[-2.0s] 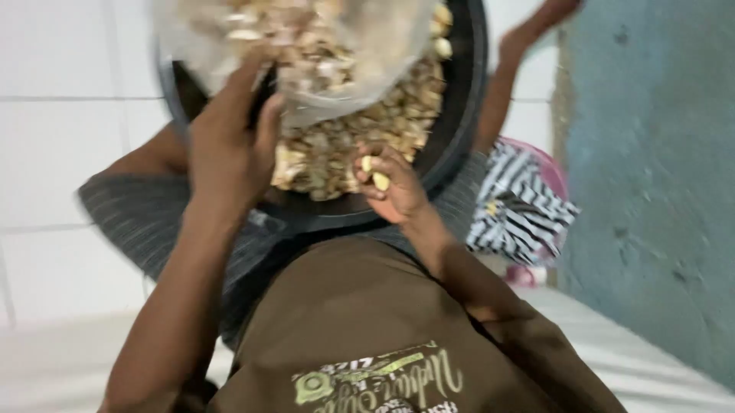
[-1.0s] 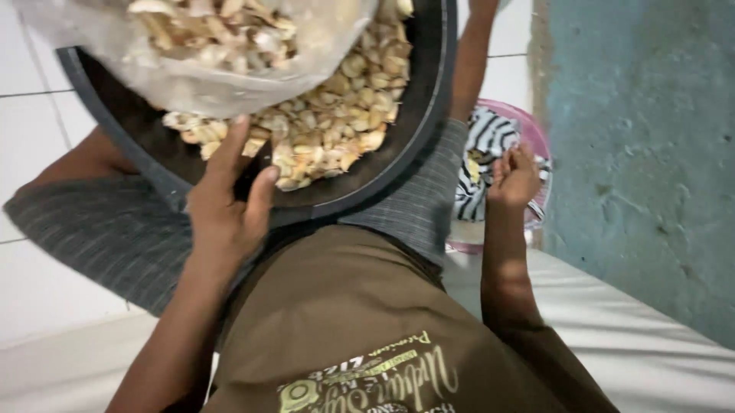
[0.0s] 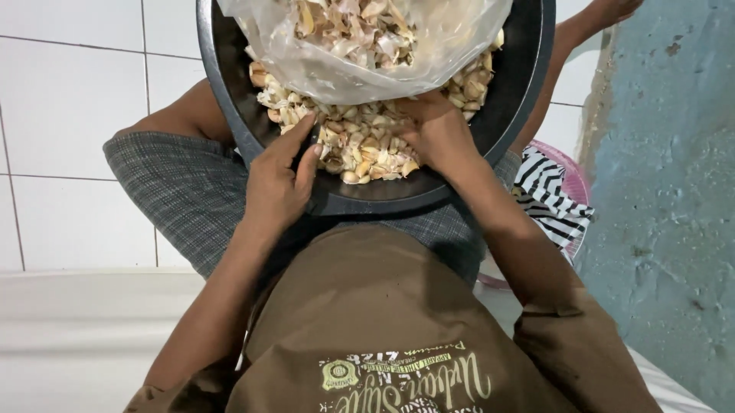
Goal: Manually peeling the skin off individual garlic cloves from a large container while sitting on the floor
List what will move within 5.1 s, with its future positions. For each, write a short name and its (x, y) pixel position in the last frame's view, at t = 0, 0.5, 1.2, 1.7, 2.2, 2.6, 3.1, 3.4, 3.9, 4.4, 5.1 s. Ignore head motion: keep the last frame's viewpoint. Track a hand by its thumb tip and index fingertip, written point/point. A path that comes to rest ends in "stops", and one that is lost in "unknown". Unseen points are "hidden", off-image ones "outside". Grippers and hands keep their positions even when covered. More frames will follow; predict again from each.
small dark knife: (310, 140) (321, 148) (377, 174) (376, 165) (365, 168) (383, 169) (381, 181) (379, 173) (376, 178) (363, 170) (360, 164)
garlic clove: hidden hidden (383, 148) (382, 147) (391, 162) (397, 155) (391, 158) (391, 157) (376, 165) (384, 161) (381, 153)
left hand: (318, 148)/(312, 113) (329, 154)/(323, 115) (377, 190)/(377, 147) (375, 180)/(375, 149) (373, 174)/(358, 118) (383, 183)/(386, 148) (382, 192)/(378, 147) (380, 187)/(385, 156) (370, 193)/(369, 139) (360, 173)/(367, 149) (357, 167)/(362, 143)
right hand: (395, 130)/(394, 113) (401, 163)/(398, 157) (388, 151)/(372, 130) (390, 155)/(373, 136) (392, 161)/(383, 146) (391, 160)/(386, 153) (393, 159)/(386, 152) (391, 160)/(389, 156) (383, 171)/(384, 152) (374, 175)/(382, 130) (386, 164)/(384, 131)

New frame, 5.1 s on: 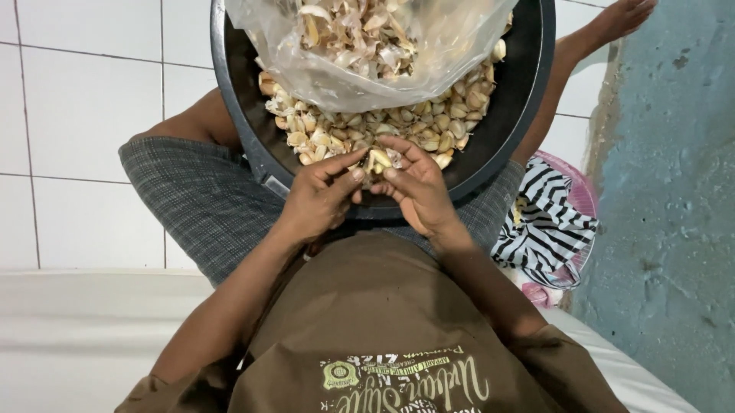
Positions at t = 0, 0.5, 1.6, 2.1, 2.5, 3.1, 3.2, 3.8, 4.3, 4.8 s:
small dark knife: (358, 170) (348, 167) (358, 172) (366, 180) (361, 172) (353, 161) (351, 131) (389, 185) (349, 71) (336, 125)
garlic clove: (379, 159) (411, 160) (377, 167) (377, 171) (372, 172) (395, 175) (407, 178) (424, 185) (454, 129) hidden
left hand: (355, 174)/(361, 150) (352, 174)/(359, 151) (360, 179)/(364, 153) (362, 192)/(365, 145) (357, 180)/(365, 154) (355, 173)/(358, 142) (362, 141)/(367, 102) (385, 200)/(397, 147) (358, 80)/outside (346, 142)/(329, 75)
right hand: (384, 170)/(383, 138) (390, 161)/(394, 131) (378, 165)/(376, 160) (383, 170)/(384, 161) (380, 167)/(380, 166) (402, 169)/(382, 142) (404, 160)/(383, 134) (423, 170)/(384, 138) (433, 118)/(428, 103) (369, 158)/(365, 146)

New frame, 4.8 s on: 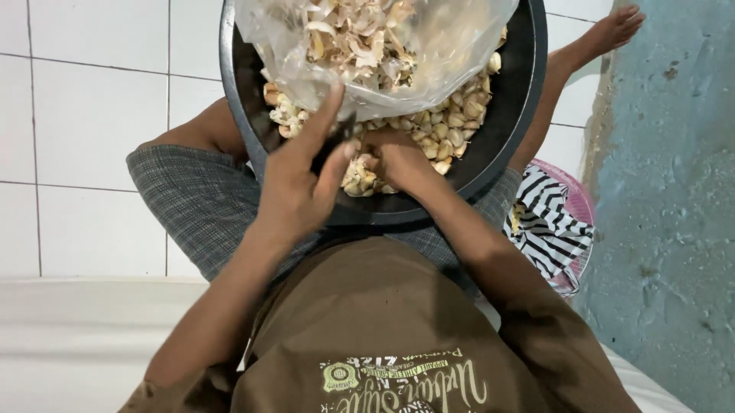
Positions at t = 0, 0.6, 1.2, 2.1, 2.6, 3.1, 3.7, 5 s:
small dark knife: (341, 133) (349, 188) (396, 185) (398, 195) (393, 178) (380, 186) (379, 172) (390, 177)
garlic clove: hidden (380, 158) (395, 166) (396, 171) (399, 190) (403, 179) (398, 178) (398, 165)
left hand: (351, 150)/(335, 86) (356, 205)/(343, 152) (387, 203)/(396, 167) (385, 213)/(380, 159) (380, 200)/(391, 162) (373, 203)/(383, 172) (368, 190)/(382, 162) (376, 199)/(389, 162)
right hand: (372, 164)/(368, 153) (387, 157)/(384, 149) (409, 161)/(389, 154) (406, 171)/(395, 156) (398, 178)/(395, 172) (384, 187)/(386, 160) (382, 188)/(386, 156) (403, 173)/(400, 168)

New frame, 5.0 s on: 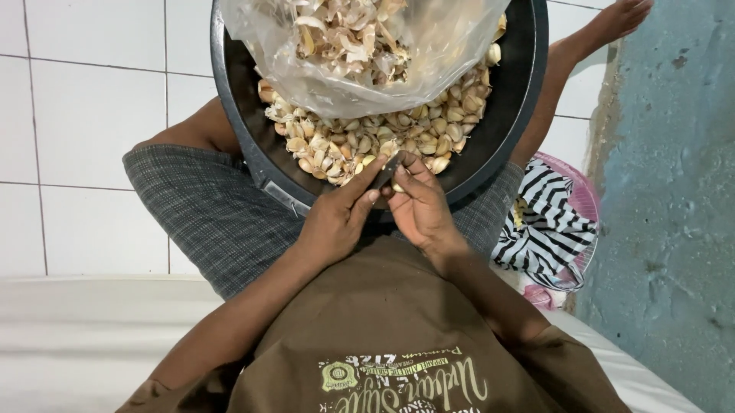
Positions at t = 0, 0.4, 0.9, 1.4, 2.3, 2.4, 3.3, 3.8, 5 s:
small dark knife: (385, 173) (384, 185) (375, 175) (364, 174) (374, 183) (379, 181) (367, 168) (376, 176) (359, 89)
garlic clove: (393, 161) (389, 167) (391, 169) (391, 166) (382, 165) (383, 166) (387, 179) (396, 184) (400, 164)
left hand: (370, 196)/(383, 158) (373, 206)/(373, 154) (362, 190)/(378, 157) (353, 186)/(366, 154) (365, 194)/(376, 150) (368, 203)/(372, 160) (359, 191)/(363, 160) (365, 195)/(380, 177) (348, 93)/(365, 54)
right hand: (398, 169)/(396, 164) (401, 167)/(396, 158) (386, 179)/(387, 155) (399, 170)/(393, 143) (392, 170)/(386, 158) (392, 172)/(386, 155) (392, 176)/(389, 169) (391, 167)/(388, 166) (402, 165)/(401, 142)

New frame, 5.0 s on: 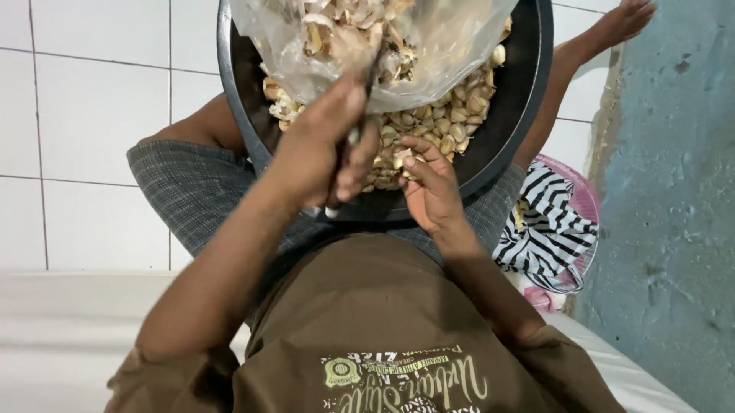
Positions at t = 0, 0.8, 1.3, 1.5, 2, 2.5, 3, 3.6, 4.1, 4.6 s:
small dark knife: (366, 86) (397, 177) (379, 163) (388, 175) (386, 169) (382, 169) (377, 167) (385, 176) (366, 166) (384, 179)
garlic clove: (404, 163) (420, 174) (401, 168) (409, 172) (404, 173) (404, 174) (400, 169) (396, 162) (399, 175) (398, 169)
left hand: (355, 89)/(373, 51) (389, 197)/(398, 158) (372, 182)/(381, 145) (379, 198)/(384, 156) (377, 193)/(388, 159) (372, 191)/(381, 163) (373, 189)/(376, 152) (378, 197)/(385, 158) (361, 183)/(370, 148) (380, 191)/(391, 154)
right hand: (406, 163)/(406, 140) (388, 176)/(407, 154) (394, 173)/(396, 151) (391, 177)/(399, 150) (386, 180)/(398, 153) (386, 179)/(398, 164) (394, 168)/(393, 153) (403, 164)/(400, 140) (406, 169)/(402, 154) (403, 169)/(406, 156)

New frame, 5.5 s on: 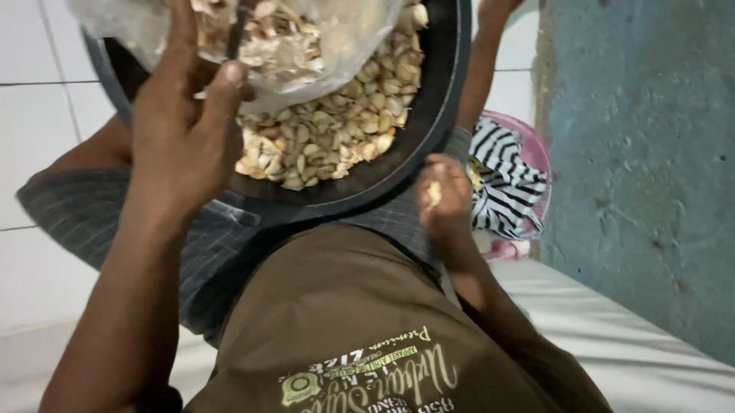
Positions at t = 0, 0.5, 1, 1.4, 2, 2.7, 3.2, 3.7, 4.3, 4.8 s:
small dark knife: (238, 32) hidden hidden hidden (313, 162) (356, 173) (355, 168) (327, 159) (348, 169) (343, 178)
clear plastic bag of garlic skins: (253, 37) (276, 44) (310, 46) (286, 30) (299, 40) stops
black and white striped cloth: (505, 178) (509, 183) (523, 193) (509, 198) stops
garlic clove: hidden hidden hidden hidden (385, 132) (355, 153) (351, 156) (349, 172) (361, 150) (341, 169)
left hand: (235, 72)/outside (295, 27)/outside (258, 6)/(258, 6) (306, 104)/(310, 93) (319, 191)/(302, 138) (343, 193)/(348, 153) (341, 186)/(345, 157) (318, 177)/(307, 133) (335, 194)/(340, 163) (329, 198)/(321, 150)
right hand: (431, 175)/(427, 167) (512, 176)/(506, 176) (491, 138)/(476, 148) (503, 149)/(504, 150) (389, 121)/(378, 114) (367, 146)/(346, 135) (360, 151)/(342, 150) (361, 168)/(344, 152) (355, 171)/(346, 153) (347, 173)/(341, 161)

